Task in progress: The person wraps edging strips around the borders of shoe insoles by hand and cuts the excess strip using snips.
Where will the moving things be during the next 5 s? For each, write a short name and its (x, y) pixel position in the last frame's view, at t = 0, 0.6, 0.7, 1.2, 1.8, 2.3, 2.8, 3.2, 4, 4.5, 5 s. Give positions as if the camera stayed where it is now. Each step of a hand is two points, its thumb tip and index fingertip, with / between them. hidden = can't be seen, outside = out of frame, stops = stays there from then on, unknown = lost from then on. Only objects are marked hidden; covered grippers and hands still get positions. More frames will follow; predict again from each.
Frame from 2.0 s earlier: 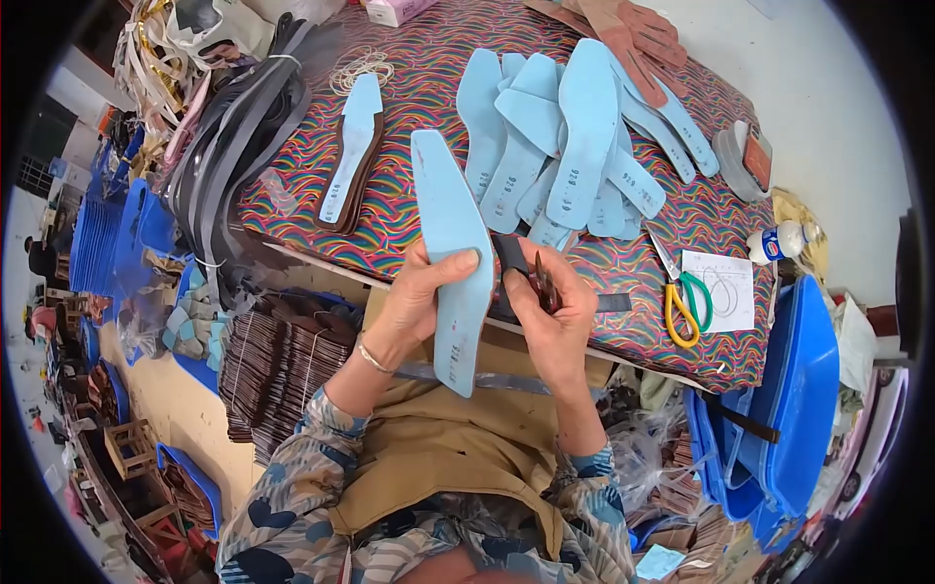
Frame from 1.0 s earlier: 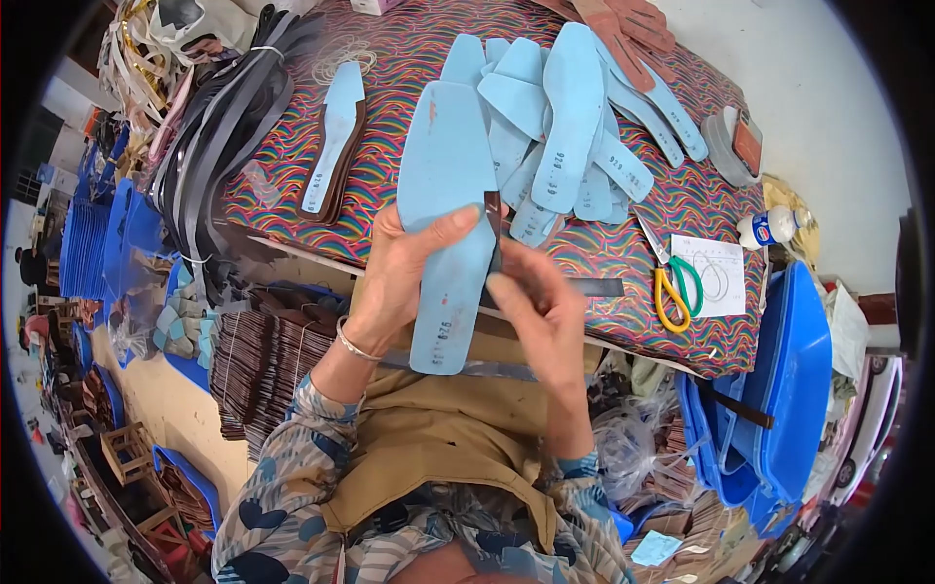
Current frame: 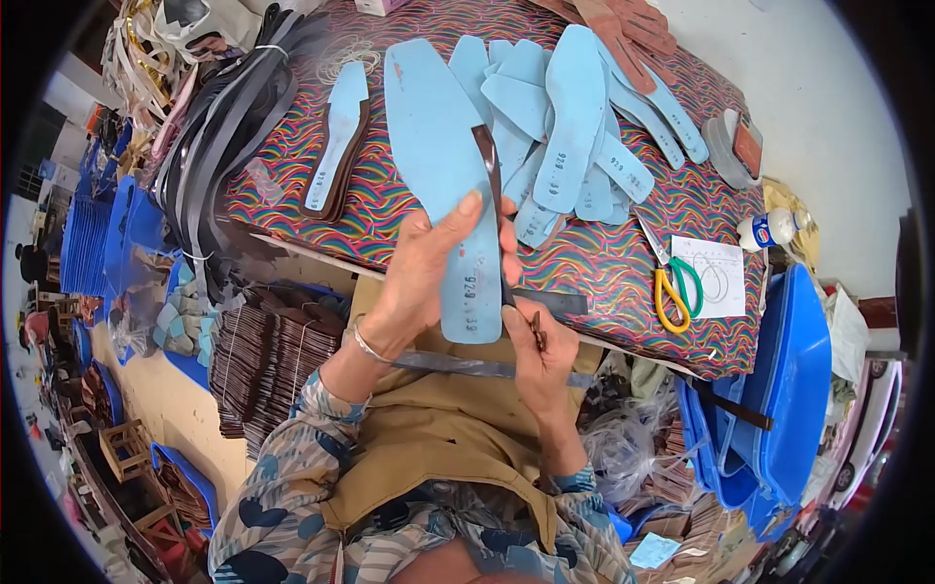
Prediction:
light blue insole with reddish underside: (454, 193) (489, 229) (493, 223) (386, 181) (402, 233) (435, 314) (453, 339) (470, 343) (480, 305) (492, 294) (510, 309)
brown edging strip with grey back: (504, 285) (522, 297) (520, 294) (454, 241) (501, 230) (519, 288) (533, 300) (513, 258) (493, 181) (504, 167) (531, 193)
small metal thread snips: (538, 334) (572, 257) (578, 247) (578, 267) (577, 289) hidden hidden hidden hidden (545, 348) (585, 276)
left hand: (471, 194)/(505, 208) (531, 289)/(535, 277) (531, 283)/(536, 278) (443, 188)/(456, 173) (461, 227)/(490, 211) (478, 339)/(463, 322) (478, 369)/(487, 348) (500, 340)/(509, 330) (499, 234)/(510, 254) (499, 262)/(523, 268) (537, 319)/(542, 307)
right hand: (511, 311)/(505, 310) (526, 268)/(523, 235) (533, 246)/(532, 218) (491, 330)/(493, 294) (542, 279)/(538, 277) (571, 314)/(565, 295) (613, 341)/(621, 328) (535, 354)/(545, 336) (498, 337)/(500, 338) (523, 325)/(519, 321) (534, 289)/(538, 276)

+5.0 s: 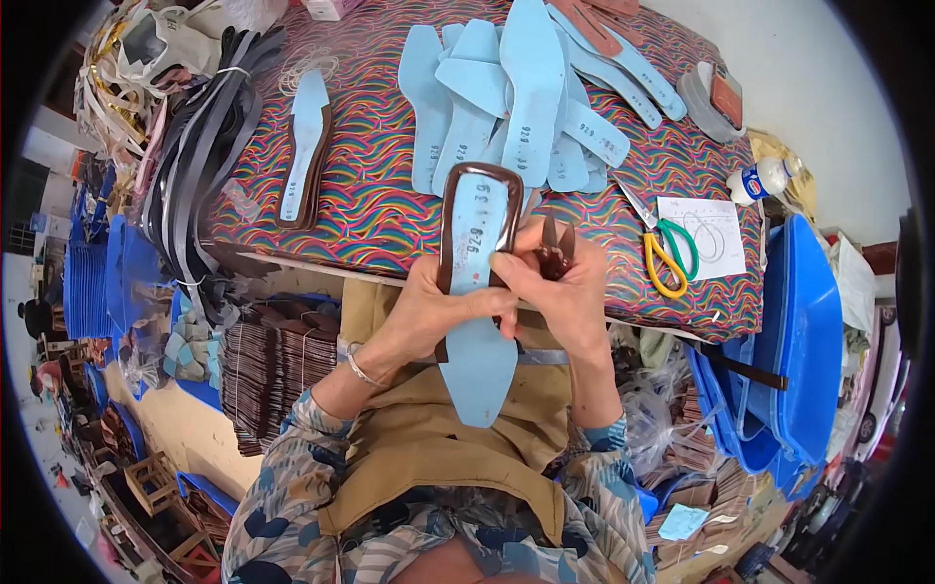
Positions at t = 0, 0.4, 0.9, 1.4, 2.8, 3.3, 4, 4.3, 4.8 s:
light blue insole with reddish underside: (479, 292) (437, 264) (433, 271) (428, 268) (435, 291) (441, 294) (417, 275) (422, 276) (453, 296)
brown edging strip with grey back: (485, 169) (414, 109) (414, 115) (402, 116) (399, 168) (403, 168) (368, 130) (383, 136) (443, 157)
small metal thread snips: (555, 248) (545, 315) (541, 302) (528, 348) hidden hidden (539, 334) (531, 352) (528, 341)
left hand: (509, 299)/(515, 286) (463, 240)/(469, 219) (454, 239)/(464, 218) (453, 240)/(463, 225) (424, 224)/(435, 220) (433, 233)/(445, 228) (436, 239)/(445, 226) (445, 255)/(454, 241) (476, 285)/(494, 272)
right hand: (502, 268)/(504, 254) (507, 325)/(500, 279) (500, 314)/(487, 298) (522, 318)/(521, 309) (541, 315)/(533, 295) (508, 317)/(508, 302) (501, 318)/(506, 313) (498, 340)/(506, 334) (493, 336)/(519, 354)

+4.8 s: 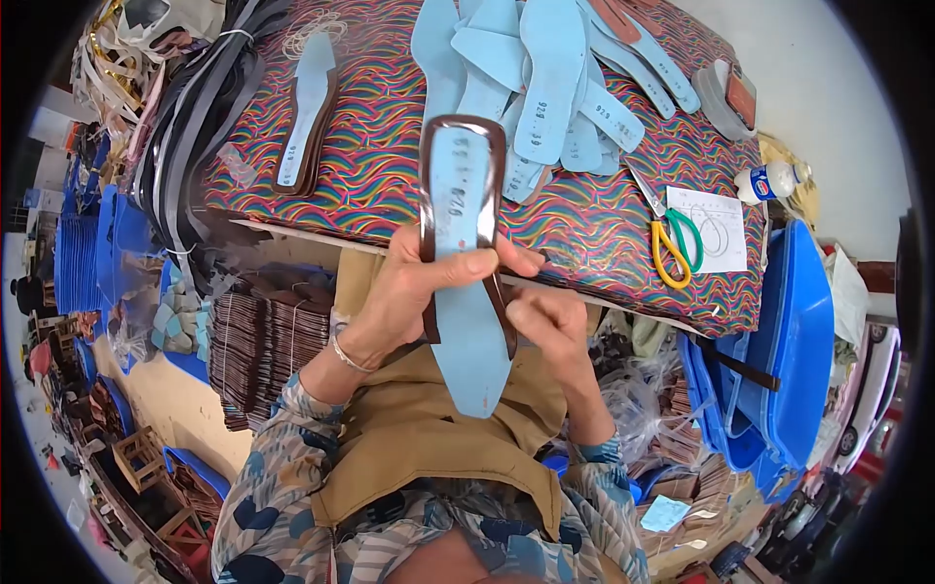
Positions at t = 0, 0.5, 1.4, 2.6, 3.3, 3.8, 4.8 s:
light blue insole with reddish underside: (466, 270) (474, 276) (454, 219) (492, 265) (472, 230) (463, 231) (482, 226)
brown edging strip with grey back: (465, 121) (488, 135) (448, 112) (533, 144) (482, 109) (473, 127) (498, 123)
small metal thread snips: (536, 322) (532, 311) (470, 323) (573, 198) (549, 261) (511, 245) (518, 296)
left hand: (492, 259)/(510, 247) (497, 251)/(520, 253) (471, 230)/(480, 174) (476, 251)/(531, 272) (462, 227)/(502, 222) (458, 230)/(476, 205) (469, 233)/(504, 231)
right hand: (501, 315)/(526, 335) (486, 310)/(510, 325) (448, 289)/(466, 286) (529, 199)/(527, 200) (511, 249)/(505, 240) (467, 267)/(474, 272) (481, 276)/(489, 281)

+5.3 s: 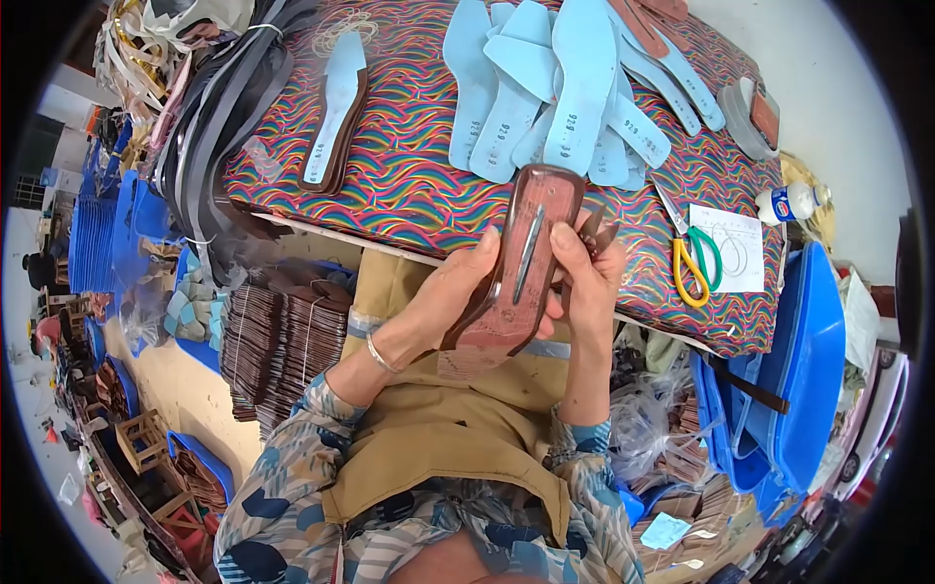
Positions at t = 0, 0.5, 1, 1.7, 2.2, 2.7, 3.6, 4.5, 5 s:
light blue insole with reddish underside: (517, 277) (528, 289) (514, 294) (531, 282) (562, 269) (541, 279) (466, 298) (314, 96) (329, 94)
brown edging strip with grey back: (554, 169) (554, 184) (536, 190) (563, 170) (607, 152) (571, 166) (471, 208) (312, 136) (339, 129)
small metal thread snips: (596, 234) (601, 250) (586, 253) (606, 236) (643, 227) (618, 237) (523, 275) (470, 308) (406, 323)
left hand: (505, 239)/(550, 279) (510, 255)/(510, 286) (516, 282)/(532, 241) (503, 294)/(513, 299) (499, 300)/(506, 311) (498, 247)/(518, 255) (485, 222)/(489, 219) (299, 177)/(288, 138) (338, 155)/(310, 125)
right hand: (563, 228)/(549, 231) (558, 242)/(556, 258) (556, 246)/(546, 245) (577, 225)/(567, 227) (617, 208)/(607, 219) (584, 221)/(575, 227) (485, 263)/(501, 285) (451, 267)/(445, 244) (401, 324)/(396, 309)

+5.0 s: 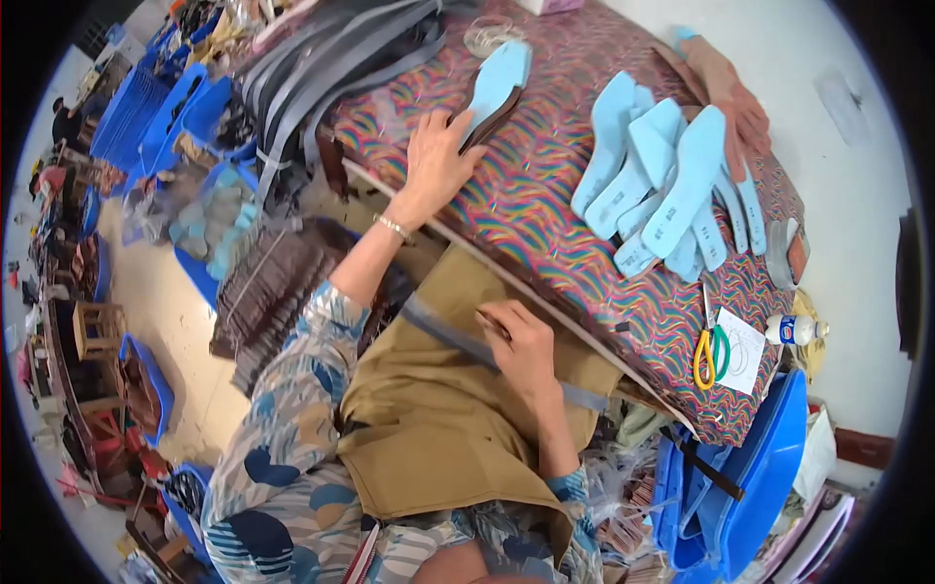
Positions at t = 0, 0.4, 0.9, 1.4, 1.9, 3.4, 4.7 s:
light blue insole with reddish underside: (491, 93) (478, 112) stops
brown edging strip with grey back: (488, 128) (442, 169) stops
small metal thread snips: (494, 326) (479, 329) hidden hidden hidden (598, 331) (498, 337)
brown edging strip with grey back: (475, 347) (459, 336) (462, 343) (455, 303) (444, 364) (540, 342) (561, 418)
left hand: (483, 151)/(470, 112) (443, 188)/(432, 155) (417, 272)/(435, 271) (364, 221)/(379, 213) (293, 217)/(301, 203) (513, 344)/(521, 363) (538, 453)/(527, 470)
right hand: (488, 325)/(490, 310) (469, 330)/(475, 325) (480, 320)/(482, 323) (694, 495)/(690, 501) (714, 533)/(713, 539) (569, 331)/(570, 333) (508, 361)/(512, 354)

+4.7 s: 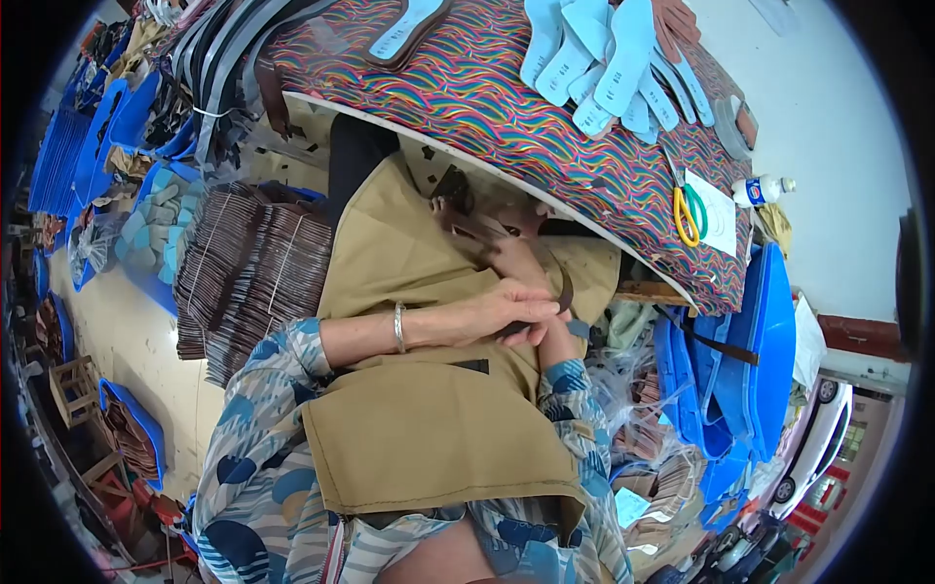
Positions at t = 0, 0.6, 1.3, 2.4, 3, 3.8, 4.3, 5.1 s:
small metal thread snips: (470, 237) (491, 256) (533, 239) (603, 298) (613, 273) (590, 243) (607, 241) (648, 272)
brown edging strip with grey back: (561, 292) (565, 303) (566, 288) (568, 256) (574, 243) (550, 249) (540, 261) (550, 245)
left hand: (558, 308)/(551, 336) (563, 335)/(555, 357) (562, 320)/(560, 335) (558, 314)/(569, 286) (560, 293)/(567, 279) (535, 247)/(550, 247) (518, 217)/(540, 228) (489, 230)/(495, 231)
right hand: (487, 258)/(488, 253) (495, 274)/(501, 266) (520, 240)/(516, 243) (566, 292)/(572, 285) (574, 277)/(574, 271) (554, 248)/(554, 244) (573, 249)/(571, 249) (640, 278)/(637, 268)

